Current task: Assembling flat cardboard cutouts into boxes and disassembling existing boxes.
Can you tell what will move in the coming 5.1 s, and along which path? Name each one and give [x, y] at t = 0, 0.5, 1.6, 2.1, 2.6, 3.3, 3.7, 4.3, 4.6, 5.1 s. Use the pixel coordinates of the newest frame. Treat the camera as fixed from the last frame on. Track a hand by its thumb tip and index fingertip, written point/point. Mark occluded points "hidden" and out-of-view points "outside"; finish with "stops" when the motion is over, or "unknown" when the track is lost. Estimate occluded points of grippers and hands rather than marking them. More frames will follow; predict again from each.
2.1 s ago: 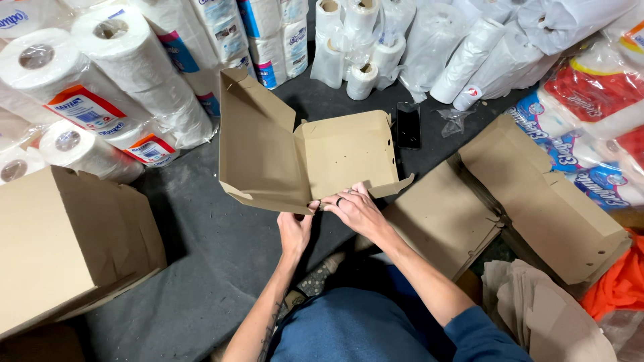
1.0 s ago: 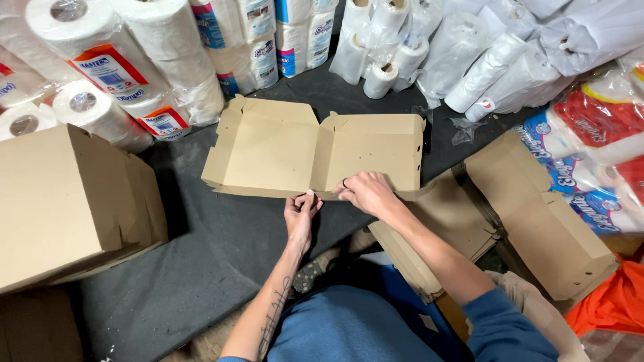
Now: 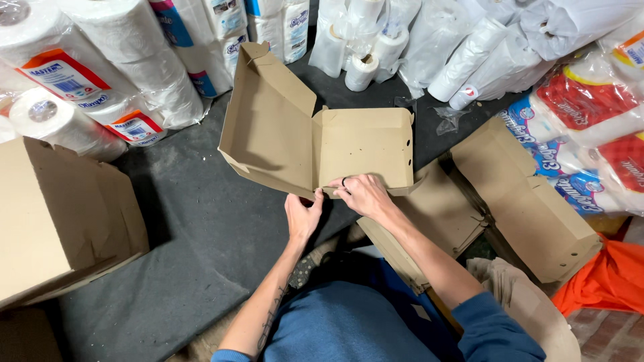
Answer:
brown cardboard pizza box: [315, 145] [317, 145] [319, 151] [317, 150] [319, 150] [312, 177] [283, 179] [255, 167] stops
left hand: [319, 191]/[308, 192] [321, 193]/[308, 185] [229, 226]/[234, 222] [251, 208]/[241, 207] [261, 216]/[250, 215] [254, 245]/[269, 231] [302, 242]/[288, 235] [305, 210]/[296, 208] stops
right hand: [337, 193]/[333, 186] [332, 202]/[339, 201] [283, 211]/[288, 214] [282, 201]/[289, 211] [287, 210]/[284, 208] [358, 217]/[359, 195] [354, 177]/[343, 152] [358, 212]/[357, 210] [366, 213]/[366, 210] [346, 209]/[349, 209]

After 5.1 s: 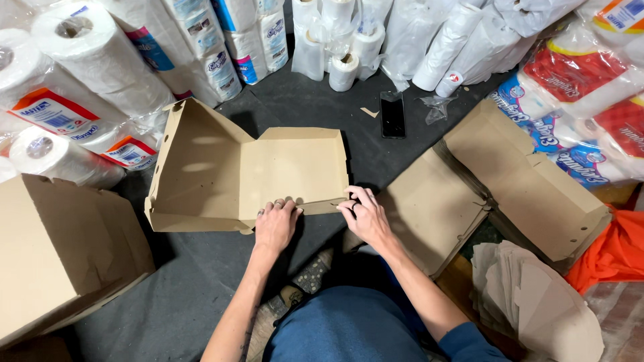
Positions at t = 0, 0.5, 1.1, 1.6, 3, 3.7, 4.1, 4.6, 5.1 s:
brown cardboard pizza box: [245, 176] [260, 175] [301, 163] [305, 169] [291, 148] [286, 142] stops
left hand: [300, 211]/[293, 211] [277, 240]/[271, 214] [286, 218]/[283, 224] [286, 217]/[284, 222] [296, 249]/[301, 245] [320, 223]/[314, 214] [283, 245]/[273, 219] [242, 235]/[243, 234] [249, 227]/[249, 228]
right hand: [341, 208]/[344, 207] [359, 191]/[364, 190] [326, 218]/[325, 211] [316, 207]/[318, 207] [332, 192]/[327, 166] [338, 220]/[336, 219] [325, 222]/[325, 223] [321, 224]/[320, 221] [320, 223]/[318, 220]

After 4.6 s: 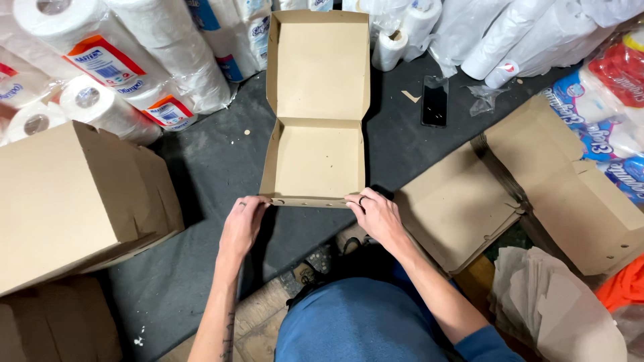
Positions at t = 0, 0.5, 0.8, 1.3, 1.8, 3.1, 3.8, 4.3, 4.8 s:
brown cardboard pizza box: [319, 118] [318, 117] [317, 117] [317, 116] [315, 117] [315, 163] [315, 166] stops
left hand: [269, 206]/[269, 205] [276, 200]/[275, 200] [280, 200]/[278, 200] [282, 200]/[280, 199] [271, 202]/[269, 197] [270, 183]/[268, 181] [280, 192]/[272, 187] [286, 198]/[265, 197] [288, 195]/[270, 197]
right hand: [348, 205]/[347, 202] [347, 204]/[344, 201] [346, 203]/[343, 199] [344, 205]/[350, 205] [348, 152]/[356, 129] [355, 184]/[356, 191] [357, 184]/[363, 194] stops

